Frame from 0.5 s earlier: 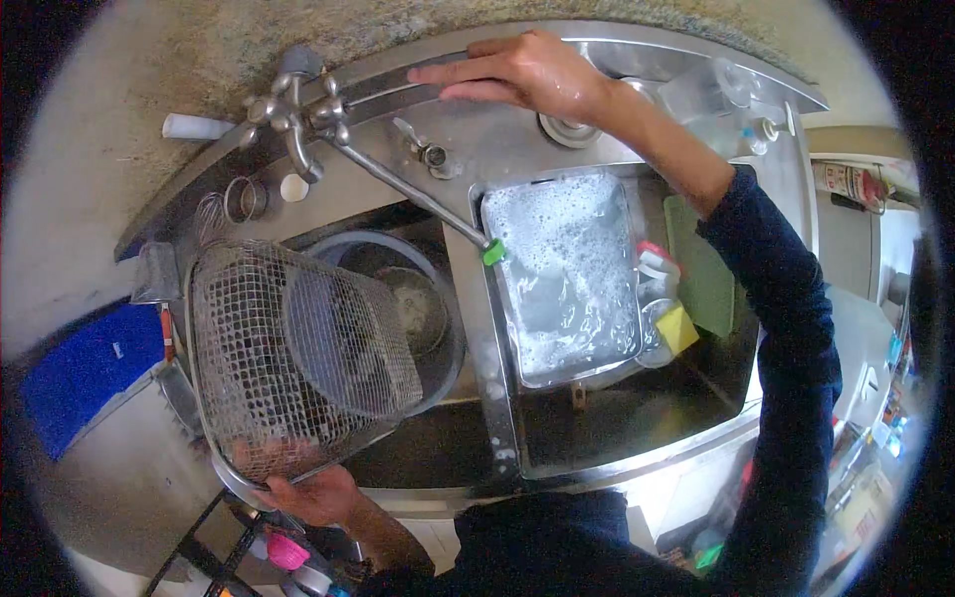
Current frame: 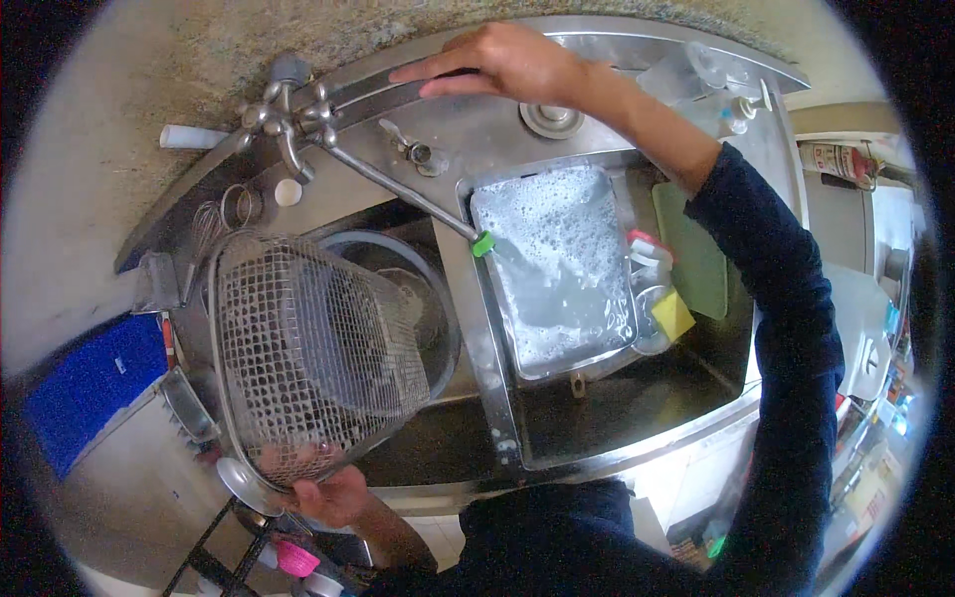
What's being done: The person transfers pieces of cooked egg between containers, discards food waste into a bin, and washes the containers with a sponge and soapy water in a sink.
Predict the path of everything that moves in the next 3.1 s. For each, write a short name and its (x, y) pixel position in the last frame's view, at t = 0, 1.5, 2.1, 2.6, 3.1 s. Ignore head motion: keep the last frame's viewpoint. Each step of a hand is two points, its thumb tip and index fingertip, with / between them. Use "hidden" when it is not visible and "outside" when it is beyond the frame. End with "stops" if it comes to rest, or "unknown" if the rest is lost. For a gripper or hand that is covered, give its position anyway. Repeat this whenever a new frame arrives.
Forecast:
wire mesh basket: (310, 358) (321, 467) (690, 587) (829, 530) (905, 391)
left hand: (298, 489)/(248, 450) (297, 542)/(304, 508) outside (805, 543)/(816, 539) (883, 402)/(888, 408)
right hand: (436, 97)/(405, 80) (459, 110)/(438, 89) (638, 499)/(647, 485) (652, 504)/(648, 496) (691, 472)/(684, 465)

